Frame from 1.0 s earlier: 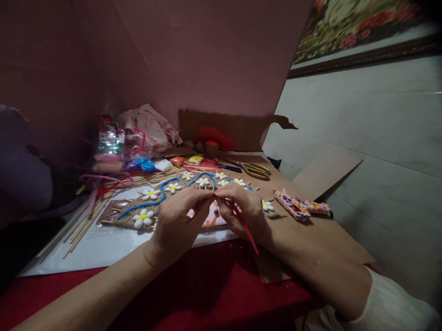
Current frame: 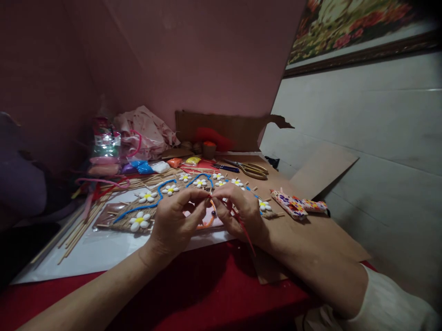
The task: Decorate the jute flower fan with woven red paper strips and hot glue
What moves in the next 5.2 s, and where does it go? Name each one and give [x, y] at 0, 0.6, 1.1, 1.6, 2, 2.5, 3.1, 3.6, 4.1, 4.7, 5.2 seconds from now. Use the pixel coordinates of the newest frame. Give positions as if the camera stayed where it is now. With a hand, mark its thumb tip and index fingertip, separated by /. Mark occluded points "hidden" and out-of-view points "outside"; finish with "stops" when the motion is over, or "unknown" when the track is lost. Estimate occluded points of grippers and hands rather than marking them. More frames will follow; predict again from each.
red paper strip: [241, 223] [237, 210] [253, 242] [251, 236] [220, 185] [218, 180] [217, 178] [209, 172] [201, 173] [213, 180] [210, 175]
orange cord with black bead: [212, 219] [212, 219] [212, 219] [212, 219] [212, 219] [212, 219] [212, 219] [212, 219] [207, 220] [203, 215] [205, 232]
left hand: [209, 202]/[211, 200] [209, 205]/[214, 202] [219, 224]/[228, 225] [218, 223]/[227, 223] [193, 188]/[194, 185] [189, 183]/[189, 179] [189, 182]/[188, 179] [185, 176]/[185, 175] [176, 178]/[177, 176] [195, 192]/[191, 194] [191, 189]/[186, 192]
right hand: [216, 204]/[212, 201] [227, 183]/[224, 180] [238, 169]/[236, 166] [240, 167]/[238, 165] [230, 175]/[227, 176] [214, 190]/[212, 194] [210, 197]/[208, 201] [204, 201]/[198, 197] [204, 199]/[202, 200] [212, 192]/[209, 195] [211, 186]/[212, 188]

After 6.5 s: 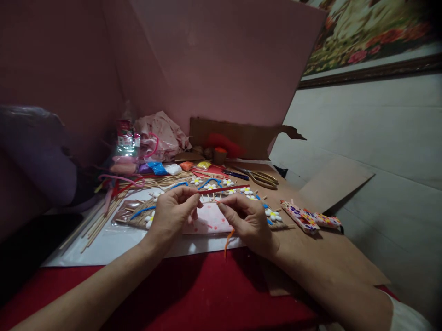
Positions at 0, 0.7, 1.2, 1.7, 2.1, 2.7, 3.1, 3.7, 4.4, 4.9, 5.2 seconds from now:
red paper strip: [224, 188] [226, 200] [223, 201] [225, 202] [226, 204] [227, 205] [227, 205] [227, 206] [226, 206] [222, 209] [222, 209]
orange cord with black bead: [229, 238] [232, 236] [235, 238] [235, 241] [234, 243] [235, 245] [236, 244] [236, 245] [236, 243] [246, 217] [244, 219]
left hand: [204, 195]/[200, 199] [209, 205]/[210, 202] [207, 206]/[211, 204] [209, 209]/[213, 207] [210, 209]/[215, 207] [212, 211]/[218, 210] [212, 211]/[219, 211] [213, 213]/[220, 213] [209, 210]/[216, 211] [211, 212]/[215, 215] [211, 213]/[216, 215]
right hand: [221, 208]/[218, 211] [223, 212]/[218, 212] [227, 210]/[229, 221] [225, 213]/[230, 226] [226, 217]/[229, 227] [228, 218]/[233, 230] [228, 217]/[233, 230] [226, 218]/[230, 231] [227, 217]/[219, 212] [229, 208]/[232, 218] [230, 209]/[234, 218]

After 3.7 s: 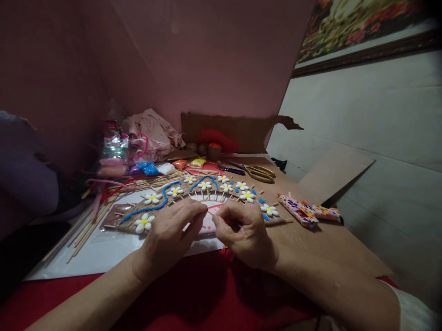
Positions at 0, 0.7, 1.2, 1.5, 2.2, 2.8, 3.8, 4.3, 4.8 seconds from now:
orange cord with black bead: [225, 247] [224, 246] [236, 217] [235, 219] [235, 220] [236, 219] [235, 221] hidden hidden
right hand: [216, 218]/[220, 232] [216, 218]/[206, 214] [219, 207]/[222, 218] [220, 209]/[224, 218] [219, 211]/[221, 219] [220, 210]/[221, 219] [218, 213]/[220, 222] [215, 212]/[213, 216] [217, 212]/[213, 215]

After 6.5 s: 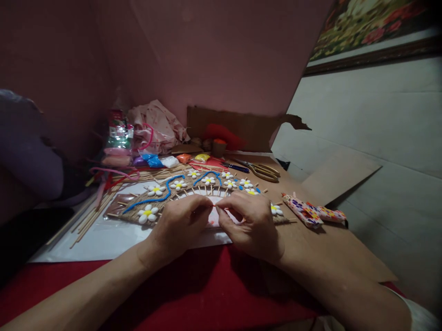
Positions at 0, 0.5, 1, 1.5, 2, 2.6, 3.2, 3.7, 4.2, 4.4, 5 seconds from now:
red paper strip: [228, 211] [227, 212] [227, 213] [222, 211] [225, 207] [222, 206] [224, 180] [241, 205] [242, 216] [241, 215] [240, 227]
left hand: [208, 209]/[213, 212] [207, 209]/[214, 212] [208, 209]/[215, 212] [208, 208]/[213, 213] [206, 210]/[213, 212] [206, 208]/[211, 210] [201, 188]/[197, 190] [215, 200]/[210, 204] [212, 203]/[210, 205] [211, 204]/[212, 204] [206, 208]/[209, 206]
right hand: [221, 210]/[216, 212] [220, 211]/[216, 213] [220, 211]/[216, 215] [219, 212]/[215, 209] [221, 205]/[216, 208] [224, 201]/[218, 204] [214, 202]/[211, 199] [218, 200]/[218, 208] [217, 205]/[212, 208] [216, 204]/[211, 206] [215, 212]/[208, 209]

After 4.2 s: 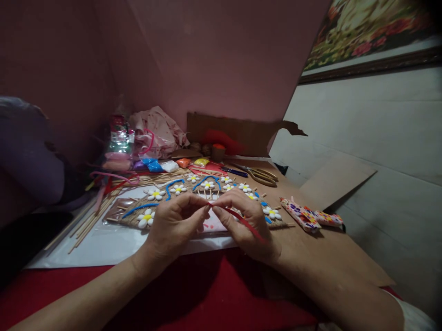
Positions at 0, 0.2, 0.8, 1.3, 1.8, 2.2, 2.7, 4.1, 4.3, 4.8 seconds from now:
red paper strip: [242, 220] [241, 219] [240, 232] [238, 230] [239, 227] [241, 229] [241, 230] stops

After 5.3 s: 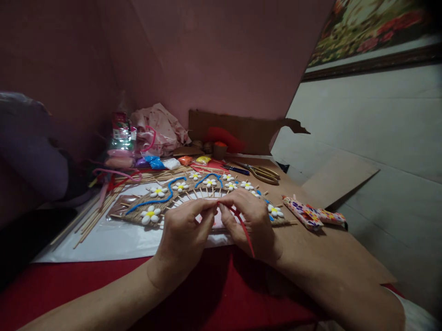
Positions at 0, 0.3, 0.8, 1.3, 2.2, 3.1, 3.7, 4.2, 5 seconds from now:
red paper strip: [242, 224] [243, 226] [244, 229] [248, 231] [244, 232] [253, 236] [254, 232] [250, 233] [247, 234]
right hand: [223, 208]/[216, 207] [224, 209]/[219, 210] [223, 211]/[218, 211] [224, 210]/[220, 210] [221, 212]/[215, 211] [227, 212]/[221, 215] [228, 211]/[223, 216] [226, 211]/[220, 214] [223, 212]/[219, 215]

